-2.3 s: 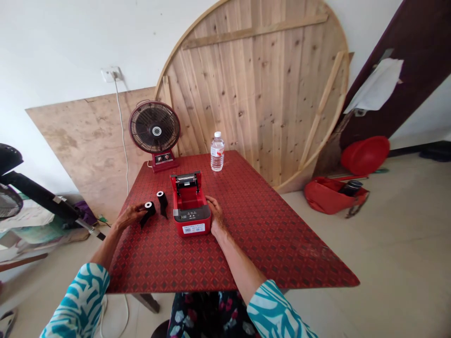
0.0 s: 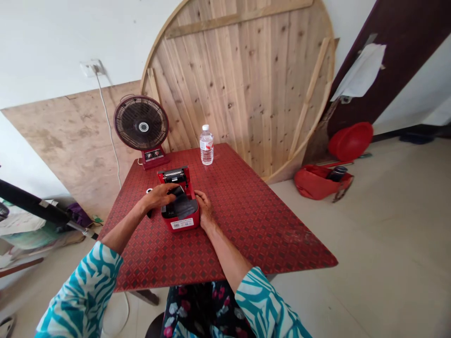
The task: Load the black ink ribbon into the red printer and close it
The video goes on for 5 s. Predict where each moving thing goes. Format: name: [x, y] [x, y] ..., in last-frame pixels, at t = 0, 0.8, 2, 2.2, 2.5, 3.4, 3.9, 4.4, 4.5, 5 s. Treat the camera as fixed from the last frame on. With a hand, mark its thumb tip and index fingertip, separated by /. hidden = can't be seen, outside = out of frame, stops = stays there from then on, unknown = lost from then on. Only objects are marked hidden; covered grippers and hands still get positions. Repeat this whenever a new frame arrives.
left hand: [174, 197]/[184, 191] [180, 200]/[185, 195] [182, 201]/[184, 200] [181, 204]/[186, 205] [183, 212]/[187, 211] [167, 207]/[170, 202] [166, 199]/[163, 190] [164, 204]/[165, 191] [164, 206]/[165, 191] [164, 209]/[165, 193]

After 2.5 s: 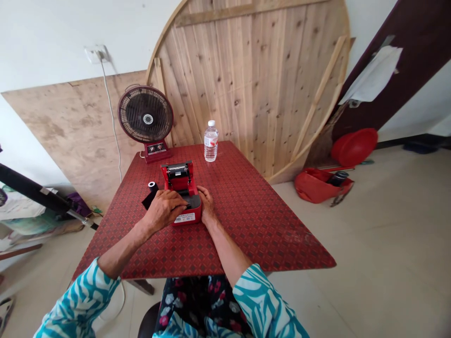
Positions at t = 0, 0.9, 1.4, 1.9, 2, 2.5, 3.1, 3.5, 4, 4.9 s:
black ink ribbon roll: [183, 194] hidden hidden hidden hidden hidden [181, 196] [181, 196] [181, 195] [132, 186]
left hand: [185, 206]/[189, 206] [169, 201]/[172, 196] [168, 193]/[165, 184] [166, 198]/[167, 184] [165, 200]/[167, 185] [166, 203]/[166, 187] [166, 203]/[167, 186] [179, 189]/[184, 187] [183, 196]/[187, 194] [138, 188]/[136, 183]

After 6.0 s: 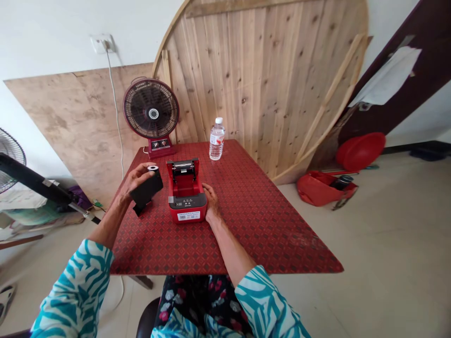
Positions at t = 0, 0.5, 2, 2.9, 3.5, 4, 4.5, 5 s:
black ink ribbon roll: [154, 175] [186, 193] stops
left hand: [156, 175]/[157, 168] [188, 192]/[190, 188] [184, 213]/[189, 207] [171, 189]/[168, 179] [171, 198]/[171, 181] [171, 199]/[171, 182] [171, 199]/[171, 182] [183, 186]/[187, 185]

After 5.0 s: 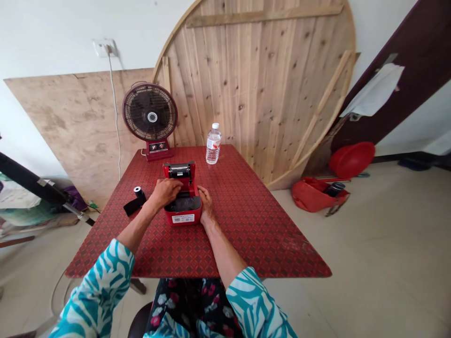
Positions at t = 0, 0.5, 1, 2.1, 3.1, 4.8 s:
black ink ribbon roll: [183, 195] [181, 192] [161, 173] [154, 187] stops
black ink ribbon roll: [139, 193] [139, 193] [139, 193] [138, 194] [181, 192] [180, 194]
left hand: [178, 188]/[183, 188] [181, 196]/[187, 193] [160, 178]/[165, 166] [142, 196]/[141, 190] [181, 197]/[186, 194] [179, 216]/[182, 208]

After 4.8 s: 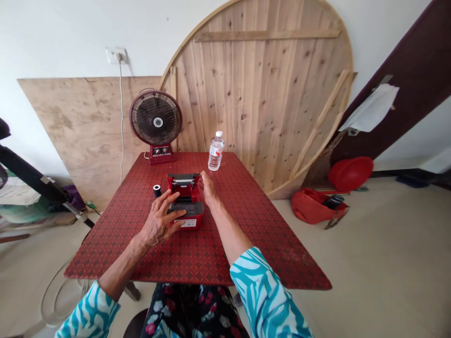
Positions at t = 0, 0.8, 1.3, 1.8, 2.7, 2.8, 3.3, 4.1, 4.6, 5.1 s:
black ink ribbon roll: [185, 199] [185, 199] [185, 199] [185, 199] [185, 199] [185, 199] [185, 199] [184, 197] [185, 187] [143, 189]
left hand: [181, 220]/[185, 213] [169, 197]/[167, 185] [170, 199]/[170, 186] [169, 205]/[169, 188] [168, 206]/[170, 189] [169, 206]/[172, 190] [173, 196]/[176, 184] [181, 200]/[188, 200] [177, 192]/[186, 183] [144, 191]/[140, 187]

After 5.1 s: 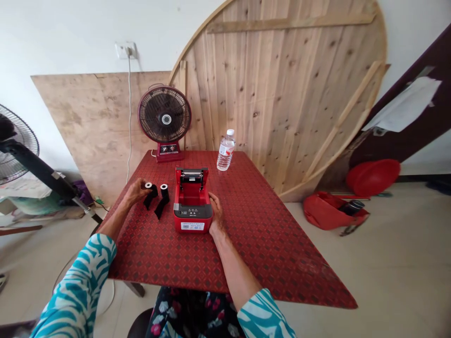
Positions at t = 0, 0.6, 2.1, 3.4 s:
black ink ribbon roll: [165, 192] [166, 191] [191, 200] [191, 200]
left hand: [151, 189]/[147, 185] [164, 192]/[167, 187] [196, 197]/[197, 196] [184, 219]/[190, 217]

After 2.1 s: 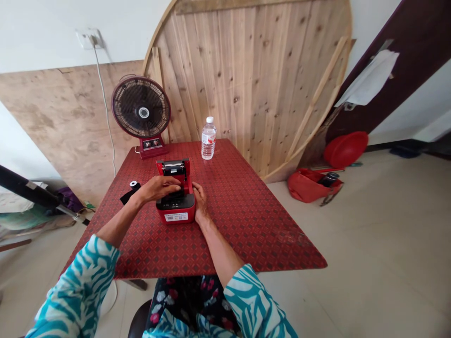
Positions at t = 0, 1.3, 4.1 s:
left hand: [179, 190]/[182, 188] [169, 212]/[175, 209] [160, 200]/[163, 181]

